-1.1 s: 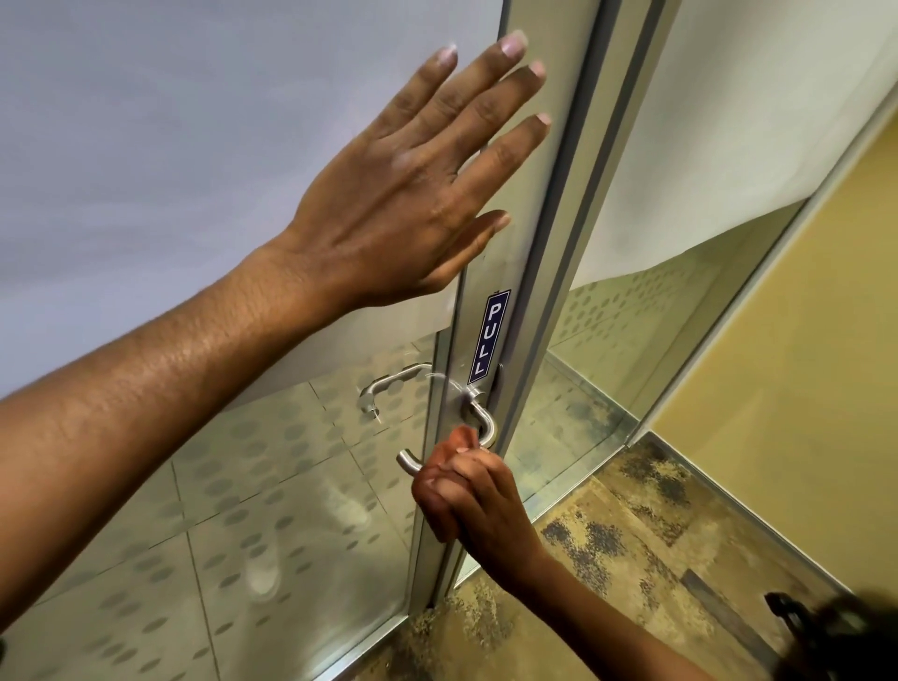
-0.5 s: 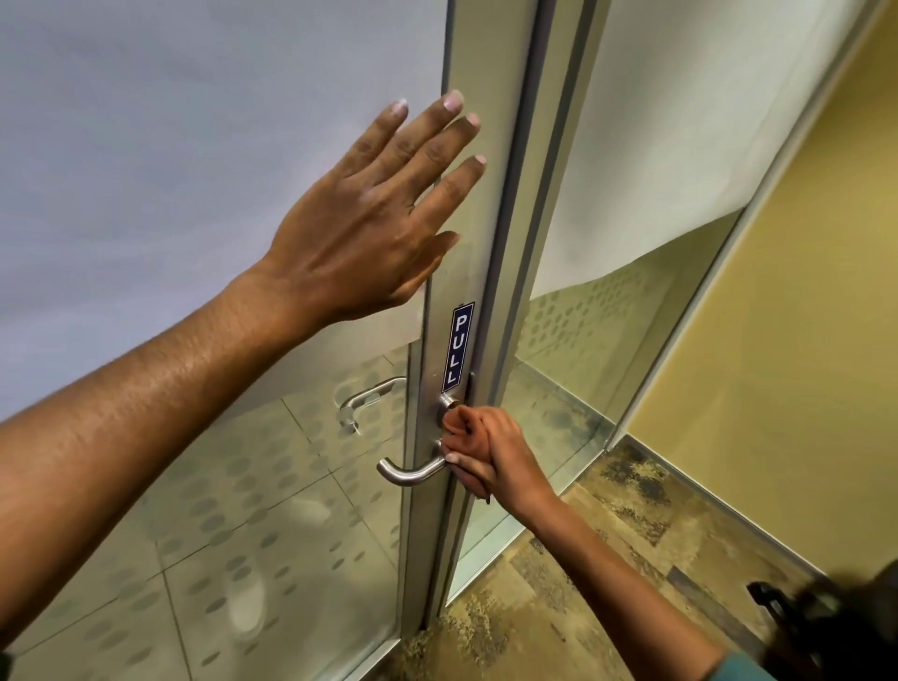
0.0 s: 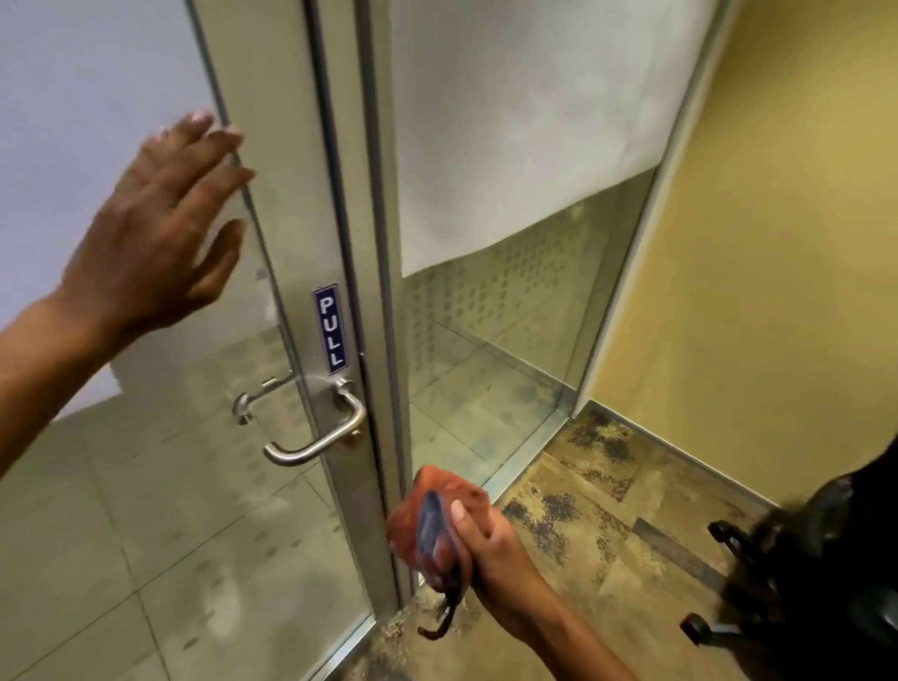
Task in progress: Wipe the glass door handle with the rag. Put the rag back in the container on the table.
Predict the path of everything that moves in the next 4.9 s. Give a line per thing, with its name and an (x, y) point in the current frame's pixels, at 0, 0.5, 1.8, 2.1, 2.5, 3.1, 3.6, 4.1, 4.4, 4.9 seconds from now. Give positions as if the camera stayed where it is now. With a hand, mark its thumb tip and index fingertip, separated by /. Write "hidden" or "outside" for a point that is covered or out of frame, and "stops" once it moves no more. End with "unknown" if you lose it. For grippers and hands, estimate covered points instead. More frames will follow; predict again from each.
rust-orange rag: (432, 528) (664, 577) outside outside outside outside outside outside outside outside
left hand: (234, 212)/(236, 157) (577, 483)/(561, 440) outside outside outside outside outside outside outside outside
right hand: (444, 507)/(431, 502) (727, 525)/(623, 521) outside outside outside outside outside outside outside outside

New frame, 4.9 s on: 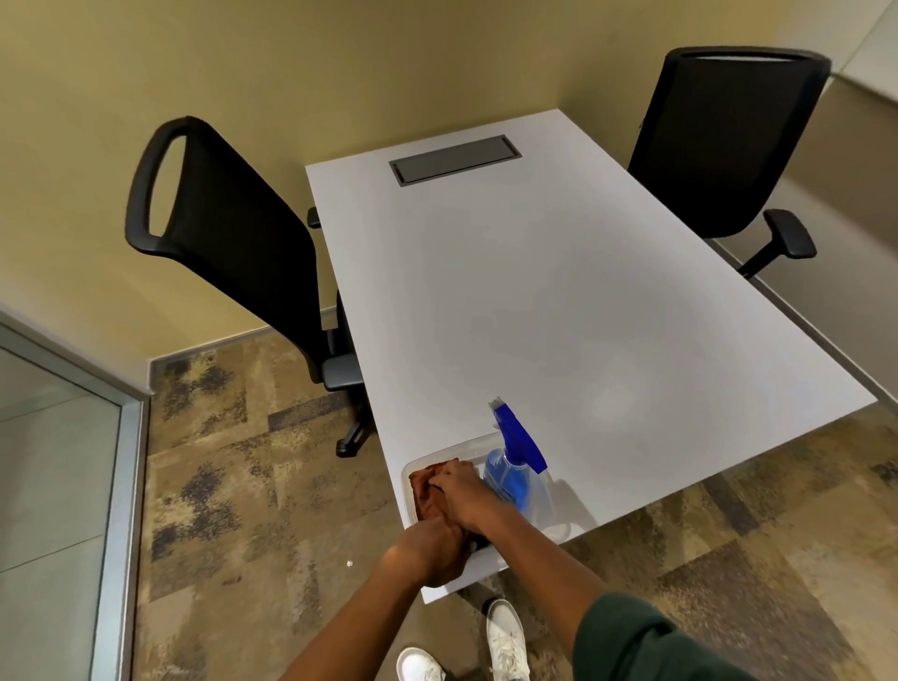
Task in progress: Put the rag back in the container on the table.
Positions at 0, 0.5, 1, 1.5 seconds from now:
rust-orange rag: (436, 498) (448, 512) (448, 512) (455, 506)
left hand: (472, 535)/(472, 530) (401, 532)/(409, 516) (420, 547)/(410, 534) (427, 545)/(417, 527)
right hand: (428, 487)/(433, 478) (490, 506)/(487, 494) (546, 506)/(553, 500) (556, 494)/(563, 493)

